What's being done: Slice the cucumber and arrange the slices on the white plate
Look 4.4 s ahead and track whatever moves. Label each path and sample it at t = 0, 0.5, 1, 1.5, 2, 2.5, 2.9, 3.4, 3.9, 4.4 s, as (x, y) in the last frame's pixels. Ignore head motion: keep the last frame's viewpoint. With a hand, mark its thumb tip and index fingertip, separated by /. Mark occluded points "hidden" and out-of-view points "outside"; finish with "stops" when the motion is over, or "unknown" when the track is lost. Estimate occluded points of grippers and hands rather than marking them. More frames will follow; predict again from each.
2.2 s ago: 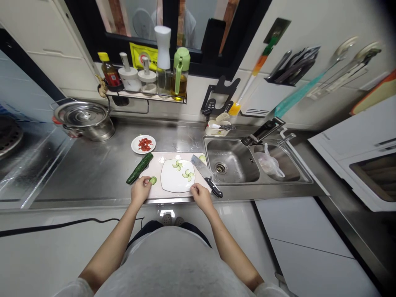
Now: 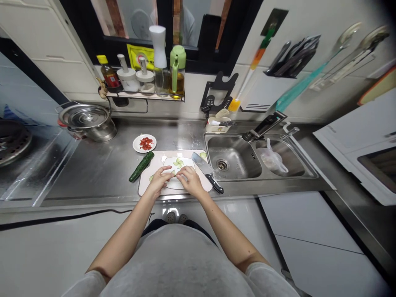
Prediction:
thin cucumber slice: (174, 172) (176, 173) (177, 178) stops
left hand: (175, 173)/(172, 167) (176, 175)/(174, 167) (176, 179)/(177, 174) (175, 180)/(177, 175) (175, 180)/(176, 177) (176, 180)/(176, 176) (164, 176)/(164, 174) (162, 183)/(163, 176) (162, 183)/(164, 178) (153, 180)/(151, 176)
right hand: (177, 175)/(176, 176) (179, 177)/(178, 179) (179, 181)/(179, 183) (180, 181)/(180, 182) (179, 182)/(179, 182) (179, 183)/(180, 182) (195, 179)/(194, 176) (197, 182)/(195, 178) (198, 181)/(195, 178) (200, 180)/(198, 177)

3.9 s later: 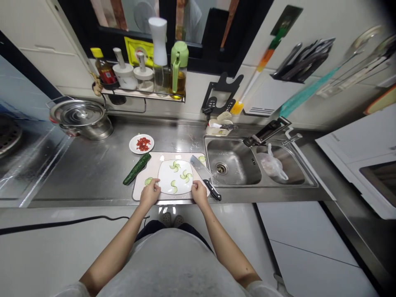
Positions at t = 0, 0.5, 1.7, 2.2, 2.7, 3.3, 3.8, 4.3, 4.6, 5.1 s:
thin cucumber slice: (148, 181) (150, 180) (161, 180) (174, 184) stops
left hand: (158, 187)/(159, 181) (148, 184)/(147, 179) (161, 177)/(161, 175) (175, 183)/(173, 183) (170, 183)/(171, 183) (170, 182)/(172, 183) (169, 179)/(171, 182) (173, 182)/(171, 176) (172, 185)/(171, 181) (171, 186)/(171, 183)
right hand: (195, 186)/(192, 182) (197, 186)/(195, 182) (182, 183)/(180, 180) (174, 182)/(174, 185) (173, 183)/(174, 185) (173, 182)/(174, 186) (175, 181)/(177, 183) (173, 183)/(177, 184) stops

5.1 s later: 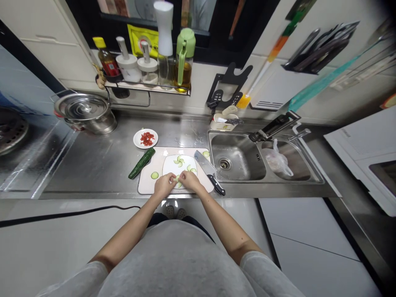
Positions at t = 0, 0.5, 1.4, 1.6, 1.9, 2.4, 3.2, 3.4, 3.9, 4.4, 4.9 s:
left hand: (176, 181)/(176, 178) (175, 180)/(174, 178) (175, 180)/(175, 179) (176, 180)/(175, 178) (175, 178)/(175, 177) (171, 178)/(172, 178) (174, 174)/(176, 171) (179, 171)/(183, 167) (182, 170)/(184, 166) (176, 170)/(181, 168) (168, 168)/(172, 165)
right hand: (179, 179)/(180, 179) (180, 179)/(181, 177) (180, 179)/(182, 177) (180, 179)/(182, 177) (183, 173)/(184, 172) (181, 169)/(180, 162) (184, 164)/(182, 160) (185, 165)/(183, 163) (186, 164)/(185, 163) (185, 168)/(184, 164) (192, 164)/(191, 161)

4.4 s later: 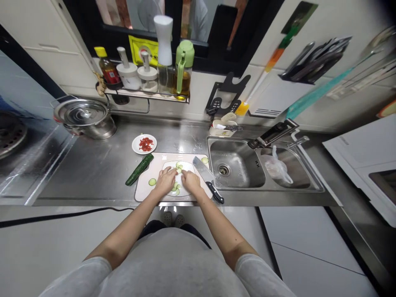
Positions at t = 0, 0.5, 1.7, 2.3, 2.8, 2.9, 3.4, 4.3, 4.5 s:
thin cucumber slice: (152, 182) hidden (154, 182) (169, 175) (170, 178) (169, 179) (166, 173) stops
left hand: (174, 177)/(179, 174) (165, 175)/(170, 172) (153, 182)/(153, 180) (169, 177)/(167, 169) (167, 172)/(167, 171) (168, 173)/(167, 170) (167, 175)/(164, 166) (165, 174)/(167, 169) (165, 174)/(167, 170)
right hand: (183, 175)/(182, 171) (190, 171)/(189, 167) (196, 185)/(193, 183) (172, 177)/(170, 178) (175, 175)/(173, 177) (174, 175)/(172, 178) (172, 176)/(171, 178) stops

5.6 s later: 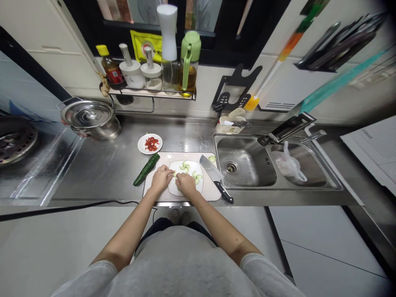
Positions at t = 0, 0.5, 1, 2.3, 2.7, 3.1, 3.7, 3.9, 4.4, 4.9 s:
thin cucumber slice: hidden hidden hidden (161, 180) (176, 183) (180, 184) (181, 182) (180, 180) (177, 181) (175, 176)
left hand: (172, 174)/(175, 172) (172, 174)/(175, 172) (164, 170)/(165, 167) (162, 180)/(159, 179) (175, 184)/(173, 179) (179, 181)/(177, 180) (183, 182)/(181, 175) (182, 182)/(179, 174) (177, 182)/(174, 178) (171, 178)/(171, 176)
right hand: (177, 179)/(177, 177) (177, 179)/(177, 177) (183, 176)/(182, 174) (201, 185)/(198, 184) (187, 182)/(186, 178) (183, 182)/(182, 185) (185, 182)/(183, 185) (186, 181)/(185, 185) (181, 179)/(184, 182) (177, 176)/(180, 177)

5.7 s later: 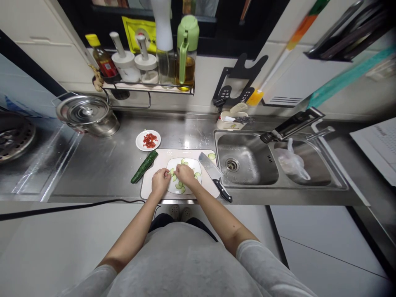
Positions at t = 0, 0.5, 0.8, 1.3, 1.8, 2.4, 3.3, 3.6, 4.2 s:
left hand: (169, 174)/(170, 173) (168, 173)/(169, 172) (171, 173)/(171, 172) (172, 174)/(171, 171) (171, 173)/(170, 171) (167, 182)/(168, 179) (179, 191)/(179, 184) stops
right hand: (176, 171)/(176, 172) (176, 169)/(177, 170) (178, 174)/(179, 175) (176, 179)/(177, 178) (177, 176)/(178, 176) (211, 182)/(208, 184) (186, 193)/(182, 186) stops

